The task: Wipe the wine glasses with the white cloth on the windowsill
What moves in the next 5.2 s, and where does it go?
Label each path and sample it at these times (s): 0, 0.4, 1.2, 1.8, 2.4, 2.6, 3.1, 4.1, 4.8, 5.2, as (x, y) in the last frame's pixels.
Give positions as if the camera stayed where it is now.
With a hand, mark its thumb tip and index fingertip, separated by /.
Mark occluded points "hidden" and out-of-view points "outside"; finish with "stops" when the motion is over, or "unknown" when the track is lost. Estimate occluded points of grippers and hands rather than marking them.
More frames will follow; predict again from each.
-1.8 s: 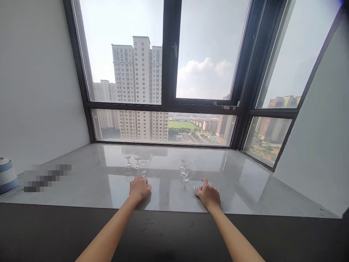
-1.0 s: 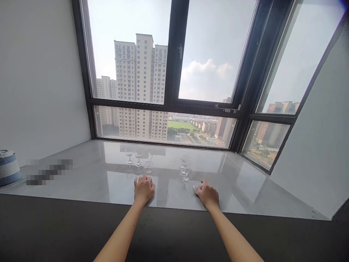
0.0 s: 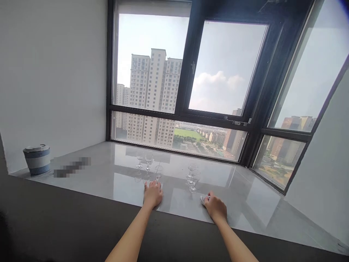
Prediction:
white cloth: (203, 200) (203, 199) (203, 200) (203, 200) (203, 200) (203, 200) (203, 200) (158, 169) (157, 170) (156, 172)
right hand: (208, 197)/(209, 197) (208, 197)/(208, 198) (208, 197)/(208, 198) (208, 197)/(208, 198) (208, 197)/(208, 198) (208, 197)/(208, 198) (208, 196)/(208, 197) (161, 162)/(162, 159) (158, 167)/(158, 166) (156, 169)/(154, 165)

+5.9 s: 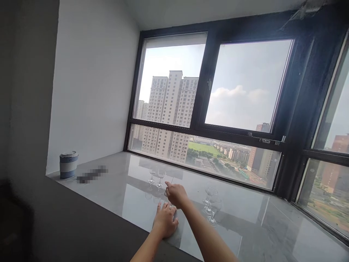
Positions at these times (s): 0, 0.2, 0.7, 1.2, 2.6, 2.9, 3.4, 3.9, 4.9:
white cloth: (167, 192) (167, 192) (171, 188) (178, 196) (245, 254) stops
clear wine glass: (170, 199) (170, 198) (170, 197) (158, 194) (164, 194) (166, 193) (178, 190) (197, 187) (199, 189)
left hand: (177, 219)/(176, 209) (178, 219)/(175, 211) (177, 217)/(175, 208) (170, 207)/(169, 192) (173, 210)/(174, 196) (174, 210)/(175, 197) (180, 212)/(181, 202) (199, 200)/(198, 195) (165, 187)/(165, 184)
right hand: (168, 188)/(166, 182) (168, 188)/(166, 182) (174, 183)/(172, 179) (184, 189)/(183, 188) (250, 250)/(248, 242) (251, 249)/(249, 241) (251, 249)/(250, 242) (253, 249)/(250, 244) (252, 251)/(251, 246)

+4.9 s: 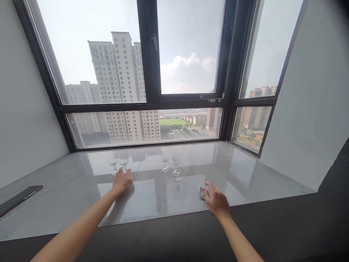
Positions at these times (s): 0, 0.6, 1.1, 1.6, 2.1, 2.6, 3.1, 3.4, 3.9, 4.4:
white cloth: (203, 193) (203, 191) (203, 191) (204, 192) (203, 192) (153, 170) (137, 176) (137, 175) (136, 174) (134, 177)
clear wine glass: (124, 163) (125, 165) (142, 183) stops
left hand: (129, 174)/(130, 171) (130, 173)/(130, 170) (153, 207)/(152, 193) (156, 208)/(151, 192) (155, 209)/(150, 193) stops
right hand: (206, 188)/(205, 185) (206, 187)/(206, 184) (206, 188)/(206, 186) (207, 189)/(205, 186) (206, 193)/(205, 186) (158, 170)/(152, 157) (142, 179)/(135, 162) (146, 173)/(136, 159) (144, 173)/(136, 161) (136, 178)/(134, 164)

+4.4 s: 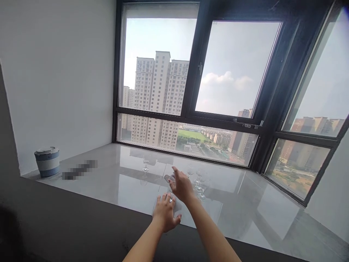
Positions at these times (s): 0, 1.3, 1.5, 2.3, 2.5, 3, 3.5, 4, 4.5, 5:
white cloth: (171, 178) (172, 171) (172, 171) (170, 171) (170, 171) (169, 172) (169, 173) (176, 175) (175, 176) (169, 175)
right hand: (172, 180)/(173, 168) (168, 181)/(174, 166) (169, 180)/(174, 166) (171, 178)/(173, 162) (171, 178)/(175, 160) (172, 179)/(171, 162) (169, 174)/(172, 164) (168, 180)/(170, 166) (167, 178)/(169, 166) (162, 179)/(164, 168)

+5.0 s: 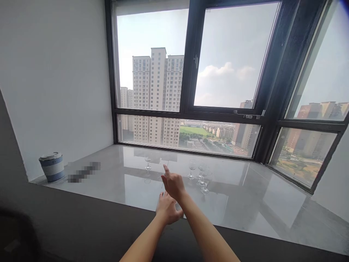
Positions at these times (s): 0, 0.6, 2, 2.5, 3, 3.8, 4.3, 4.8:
white cloth: (170, 172) (161, 172) (220, 204) (223, 203) stops
clear wine glass: hidden (167, 187) (160, 188) (163, 187) (182, 178) (192, 171) (194, 171) (195, 175)
left hand: (184, 209)/(181, 195) (179, 203)/(179, 194) (175, 197)/(176, 187) (177, 198)/(178, 188) (188, 193)/(190, 184) (196, 183)/(195, 176) (197, 183)/(195, 177) (197, 192)/(196, 184)
right hand: (163, 176)/(164, 165) (166, 166)/(168, 157) (219, 203)/(221, 194) (226, 202)/(230, 195) (228, 202)/(232, 195) (229, 202)/(228, 197) (230, 202)/(227, 200) (230, 203)/(228, 201)

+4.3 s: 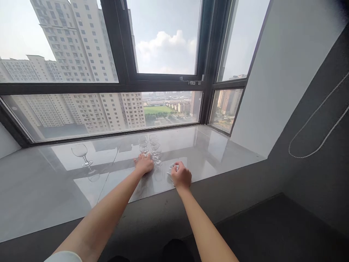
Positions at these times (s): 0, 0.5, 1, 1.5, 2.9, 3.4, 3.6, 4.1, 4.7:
white cloth: (173, 170) (172, 170) (172, 173) (172, 172) (172, 173) (171, 172) (167, 173) (127, 156) hidden
clear wine glass: (81, 154) (81, 154) (81, 154) (82, 154) (119, 176) (118, 176) (118, 178) (119, 177) (115, 185)
left hand: (150, 160)/(149, 155) (148, 170)/(148, 162) (102, 168)/(104, 166) (93, 162)/(92, 158) (132, 194)/(129, 187) (133, 195)/(129, 187) stops
right hand: (176, 167)/(175, 165) (176, 167)/(176, 166) (176, 168)/(176, 167) (177, 168)/(177, 165) (177, 168)/(177, 166) (175, 168)/(176, 168) (170, 176)/(169, 166) (132, 160)/(129, 146) (104, 175)/(103, 159)

